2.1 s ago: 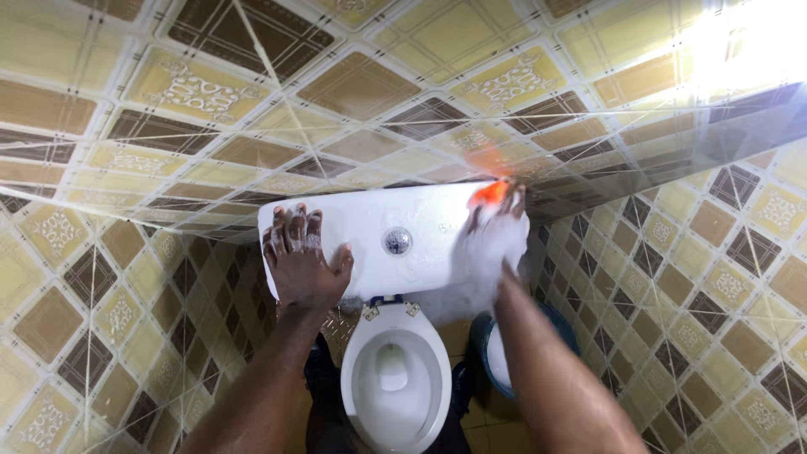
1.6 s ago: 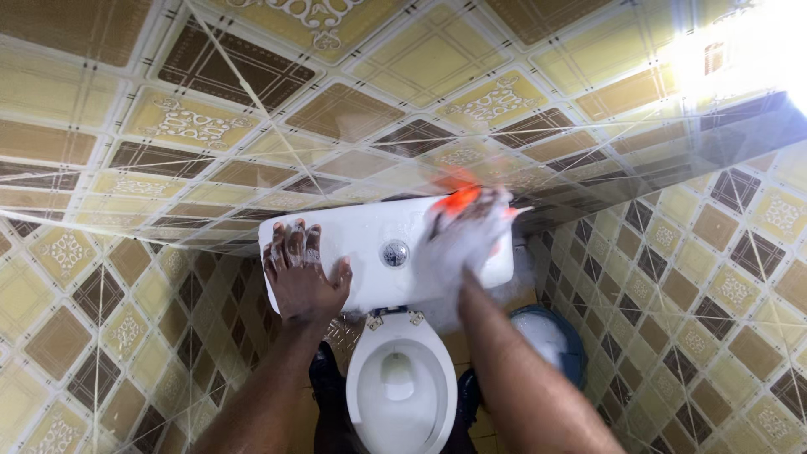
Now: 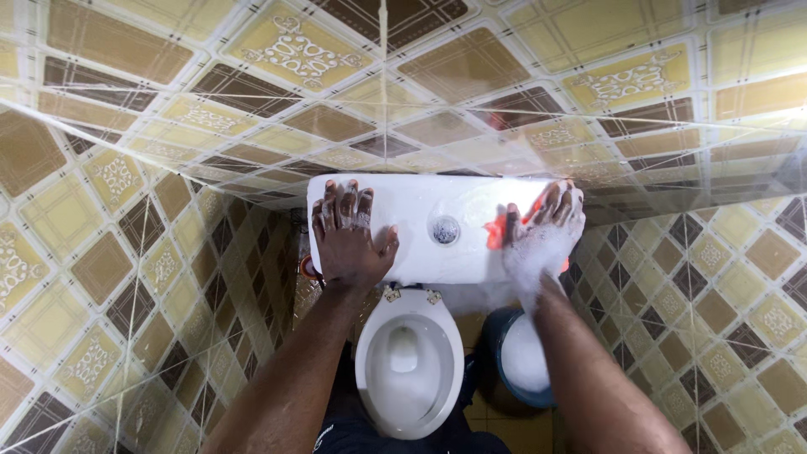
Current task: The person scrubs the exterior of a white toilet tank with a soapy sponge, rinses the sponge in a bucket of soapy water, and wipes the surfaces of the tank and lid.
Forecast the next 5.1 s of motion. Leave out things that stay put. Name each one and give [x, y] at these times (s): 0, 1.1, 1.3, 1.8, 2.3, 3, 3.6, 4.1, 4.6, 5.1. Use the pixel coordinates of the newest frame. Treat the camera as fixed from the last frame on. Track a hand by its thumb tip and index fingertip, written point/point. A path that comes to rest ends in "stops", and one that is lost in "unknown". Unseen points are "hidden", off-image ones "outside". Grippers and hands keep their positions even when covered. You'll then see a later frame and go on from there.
orange mesh sponge: [523, 221] [511, 197] [445, 215] [457, 209] [513, 239] [484, 257] [343, 211] [506, 205] [445, 196] [507, 243]
left hand: [392, 230]/[364, 189] [394, 230]/[365, 190] [395, 229]/[365, 189] [389, 230]/[367, 191] [389, 231]/[368, 191] [384, 230]/[365, 193] [265, 231]/[245, 205] [330, 243]/[314, 214] [329, 258]/[308, 222] [474, 263]/[460, 212]
right hand: [505, 200]/[557, 171] [538, 190]/[529, 170] [496, 205]/[490, 185] [500, 197]/[480, 186] [516, 249]/[534, 224] [476, 284]/[472, 248] [303, 249]/[291, 210] [478, 212]/[503, 178] [420, 210]/[458, 178] [493, 257]/[501, 238]

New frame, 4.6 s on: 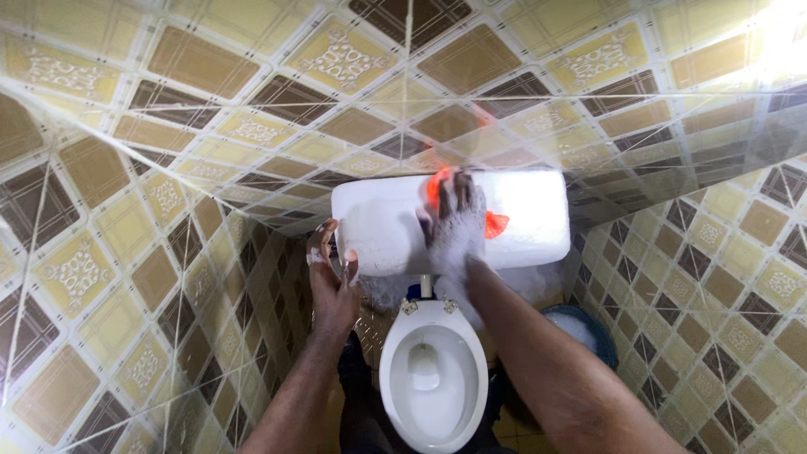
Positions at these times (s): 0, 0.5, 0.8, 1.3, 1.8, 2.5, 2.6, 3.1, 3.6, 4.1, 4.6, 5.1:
orange mesh sponge: [450, 198] [511, 236] [547, 224] [533, 254] [501, 237] [509, 233] [503, 231] [501, 232] [505, 212] [510, 213] [515, 209] [511, 221]
left hand: [356, 251]/[333, 225] [484, 247]/[466, 204] [532, 266]/[530, 215] [512, 281]/[521, 227] [507, 282]/[520, 233] [512, 278]/[523, 232] [512, 279]/[522, 232] [514, 275]/[523, 231] stops
right hand: [430, 212]/[460, 182] [500, 250]/[505, 232] [553, 216]/[567, 202] [559, 251]/[527, 231] [514, 246]/[499, 233] [521, 254]/[500, 238] [522, 246]/[500, 234] [516, 253]/[489, 245] [522, 239]/[494, 219] [529, 234]/[498, 212] [536, 232]/[507, 215] [528, 235]/[500, 220]

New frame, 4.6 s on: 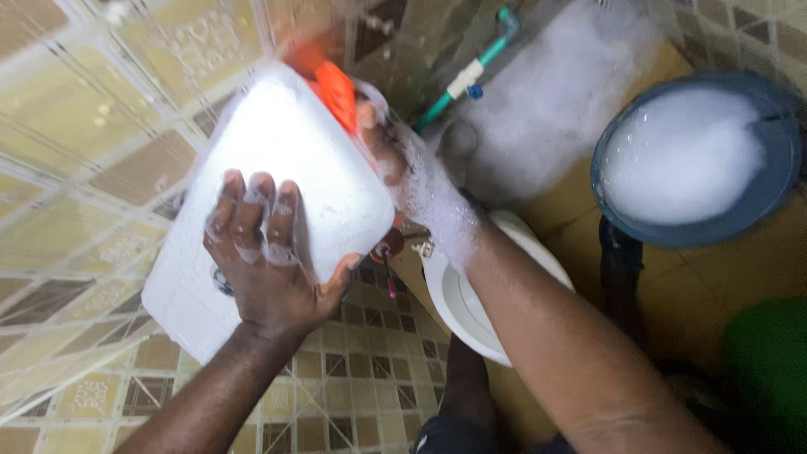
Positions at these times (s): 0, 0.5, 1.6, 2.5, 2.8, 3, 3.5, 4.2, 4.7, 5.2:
orange mesh sponge: [337, 98] [371, 106] [387, 148] [377, 236] [365, 207] [437, 175] [421, 191] [383, 243] [333, 274] [302, 290]
left hand: [353, 254]/[287, 189] [360, 252]/[291, 185] [345, 246]/[274, 176] [261, 320]/[204, 240] [263, 308]/[194, 240] [277, 293]/[220, 227] [295, 280]/[240, 224] [279, 279]/[244, 233] unknown
right hand: [380, 119]/[362, 100] [395, 119]/[374, 106] [375, 201]/[417, 150] [399, 224]/[374, 177] [373, 243]/[374, 179] [407, 205]/[406, 147] [394, 210]/[406, 179] [415, 254]/[384, 201] [350, 271]/[339, 241] [338, 234]/[317, 209]

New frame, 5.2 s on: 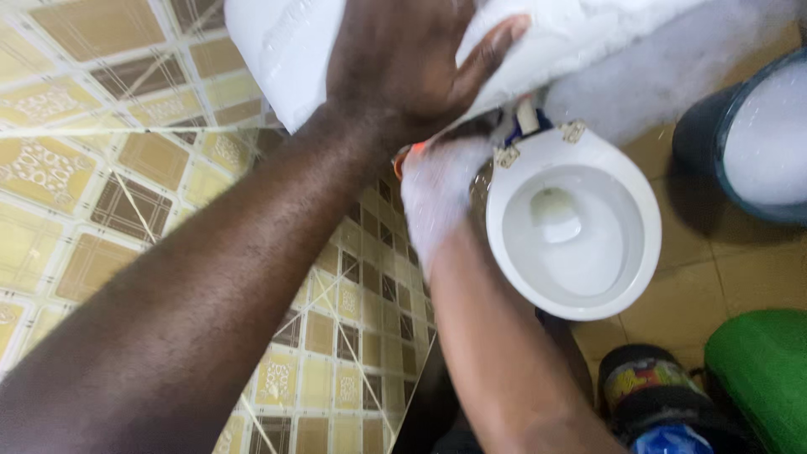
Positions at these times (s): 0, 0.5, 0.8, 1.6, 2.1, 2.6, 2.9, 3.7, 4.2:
orange mesh sponge: [414, 153] hidden hidden [425, 162] [425, 136] [489, 106] [490, 85] [470, 106] [445, 122]
right hand: [510, 81]/[478, 56] [483, 51]/[447, 22] [470, 58]/[425, 30] [498, 107]/[462, 67] [485, 103]/[458, 68] [521, 75]/[498, 46] [513, 82]/[473, 48] [503, 70]/[474, 40] [479, 60]/[450, 40]

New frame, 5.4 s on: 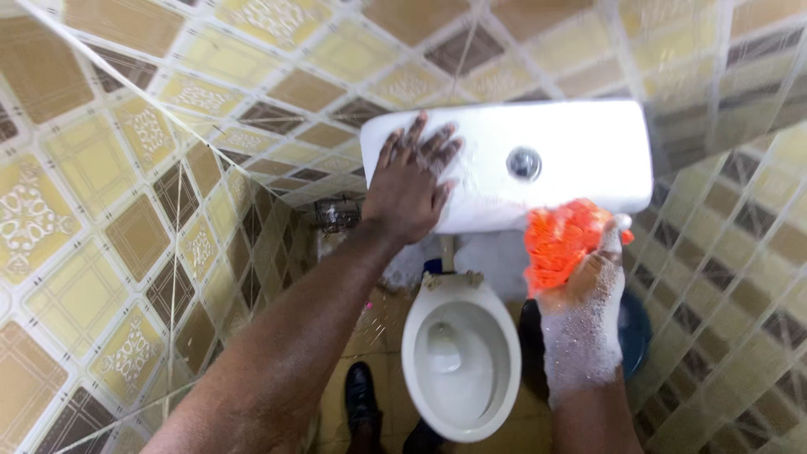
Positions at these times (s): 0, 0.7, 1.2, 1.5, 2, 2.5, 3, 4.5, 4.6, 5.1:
orange mesh sponge: [564, 242] [605, 119] [643, 96] [579, 147] [545, 166] [476, 150] [435, 141] [380, 204] [380, 220] [384, 216]
left hand: [451, 182]/[457, 135] [461, 174]/[469, 130] [454, 170]/[459, 126] [450, 172]/[454, 128] [448, 177]/[449, 134] [447, 181]/[449, 138] [439, 165]/[430, 136] [377, 200]/[369, 203] [383, 216]/[374, 210] [385, 220]/[384, 204]
right hand: [613, 220]/[565, 209] [637, 144]/[641, 139] [658, 106]/[664, 94] [630, 111]/[631, 94] [600, 145]/[588, 130] [547, 136]/[526, 120] [479, 141]/[461, 130] [399, 213]/[383, 160] [395, 213]/[379, 157] [402, 213]/[380, 160]

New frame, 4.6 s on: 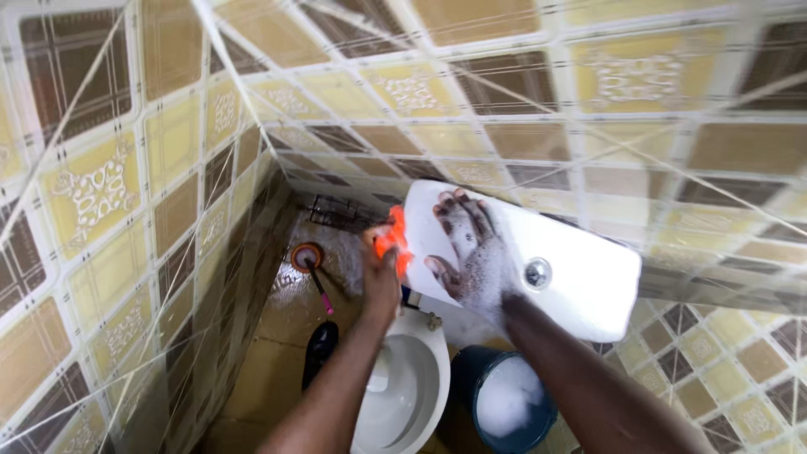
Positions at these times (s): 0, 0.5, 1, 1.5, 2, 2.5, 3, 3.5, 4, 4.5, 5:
orange mesh sponge: [392, 241] [398, 239] [391, 226] [393, 233] [389, 220] [387, 217] [386, 216] [398, 215] [399, 215] [399, 221] [399, 230]
left hand: [397, 240]/[389, 228] [400, 247]/[400, 226] [394, 230]/[393, 214] [390, 240]/[386, 226] [388, 226]/[384, 209] [387, 221]/[384, 207] [389, 222]/[385, 205] [391, 231]/[388, 209] [389, 235]/[391, 207] [394, 243]/[388, 216] [389, 242]/[385, 221]
right hand: [430, 262]/[441, 209] [435, 265]/[441, 212] [427, 274]/[430, 213] [430, 310]/[397, 276] [424, 296]/[401, 254] [424, 295]/[400, 255] [423, 293]/[400, 254] [424, 295]/[399, 256] [423, 295]/[399, 255] [423, 293]/[402, 252] [418, 290]/[397, 251]

